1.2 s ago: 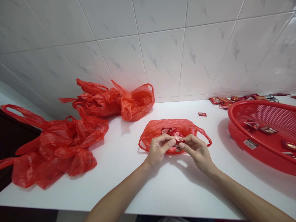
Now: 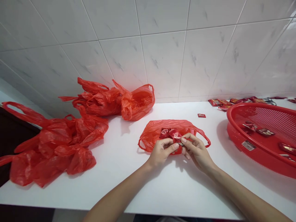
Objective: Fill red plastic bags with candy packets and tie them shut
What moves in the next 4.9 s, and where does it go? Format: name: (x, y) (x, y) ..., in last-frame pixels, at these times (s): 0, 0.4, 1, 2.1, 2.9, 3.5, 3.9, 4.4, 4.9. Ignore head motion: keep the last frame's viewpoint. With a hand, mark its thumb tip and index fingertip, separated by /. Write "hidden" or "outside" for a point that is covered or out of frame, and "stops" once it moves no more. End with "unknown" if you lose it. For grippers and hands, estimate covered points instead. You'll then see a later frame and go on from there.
red plastic bag of candy: (168, 131) (168, 131) (168, 131) (167, 131) (170, 134) (179, 135) (185, 147) (170, 131) (169, 153)
left hand: (181, 144)/(174, 152) (171, 137)/(176, 136) (164, 137)/(166, 131) (170, 137)/(172, 133) (150, 135)/(151, 136) (124, 101)/(136, 105) (149, 135)/(156, 118) (128, 78)/(136, 74) (178, 88)/(179, 81)
right hand: (182, 139)/(183, 143) (182, 142)/(178, 137) (182, 138)/(180, 134) (187, 138)/(183, 130) (192, 135)/(187, 127) (212, 94)/(205, 85) (206, 91)/(206, 89) (204, 78)/(213, 77) (172, 97)/(176, 83)

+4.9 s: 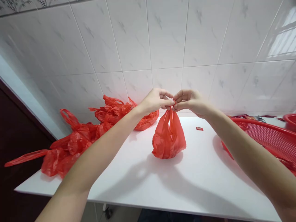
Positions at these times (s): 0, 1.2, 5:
red plastic bag of candy: (169, 138) (177, 150) (175, 151)
left hand: (175, 104)/(176, 100) (151, 129)/(149, 127) (166, 149)/(169, 140)
right hand: (172, 108)/(174, 101) (201, 146)/(197, 131) unknown

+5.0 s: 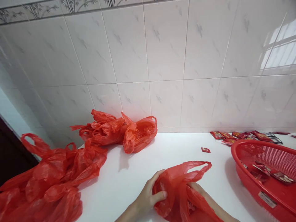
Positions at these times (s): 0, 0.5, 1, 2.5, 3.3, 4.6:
red plastic bag of candy: (180, 194) (183, 198) (183, 192) (176, 178) (175, 183) (177, 181)
left hand: (168, 195)/(171, 173) (168, 187)/(169, 171) (169, 168)/(164, 145) (185, 131)/(176, 136) (185, 134)/(185, 144) (171, 144)/(179, 152)

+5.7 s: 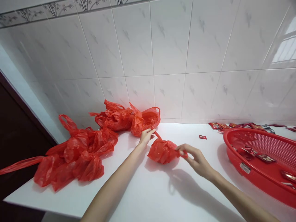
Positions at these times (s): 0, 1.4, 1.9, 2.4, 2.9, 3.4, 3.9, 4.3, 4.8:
red plastic bag of candy: (163, 151) hidden (73, 152) stops
empty red plastic bag: hidden hidden (150, 117) (151, 119) (141, 114) (148, 123) (156, 134) (163, 144) (171, 156)
red plastic bag holding spare bags: (145, 121) (145, 121) (145, 121) (145, 121) (147, 124) (143, 134) (147, 121) stops
right hand: (179, 151)/(178, 156) (186, 162)/(183, 162) (182, 172)/(179, 173) unknown

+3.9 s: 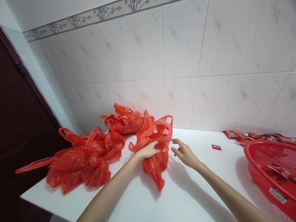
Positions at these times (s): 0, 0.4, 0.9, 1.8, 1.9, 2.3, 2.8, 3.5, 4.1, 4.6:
empty red plastic bag: (165, 141) (173, 153) (182, 168) (198, 179) (196, 174) (190, 163) (194, 171) (184, 161) (184, 159) (186, 168)
right hand: (172, 147)/(169, 142) (179, 159)/(179, 142) (188, 165)/(185, 155) (194, 160)/(194, 166) (197, 157)/(199, 166) (200, 152)/(208, 166) (194, 158)/(203, 172) (188, 167)/(190, 176) (194, 172)/(196, 180) (205, 180)/(201, 166)

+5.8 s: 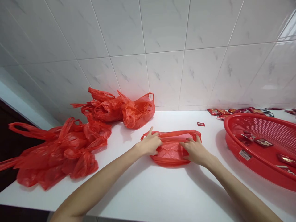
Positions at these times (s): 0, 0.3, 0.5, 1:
left hand: (156, 151)/(157, 153) (158, 153)/(155, 151) (160, 153)/(165, 151) (156, 154)/(159, 152)
right hand: (188, 154)/(182, 150) (194, 150)/(185, 143) (192, 149)/(181, 141) (190, 151)/(184, 142)

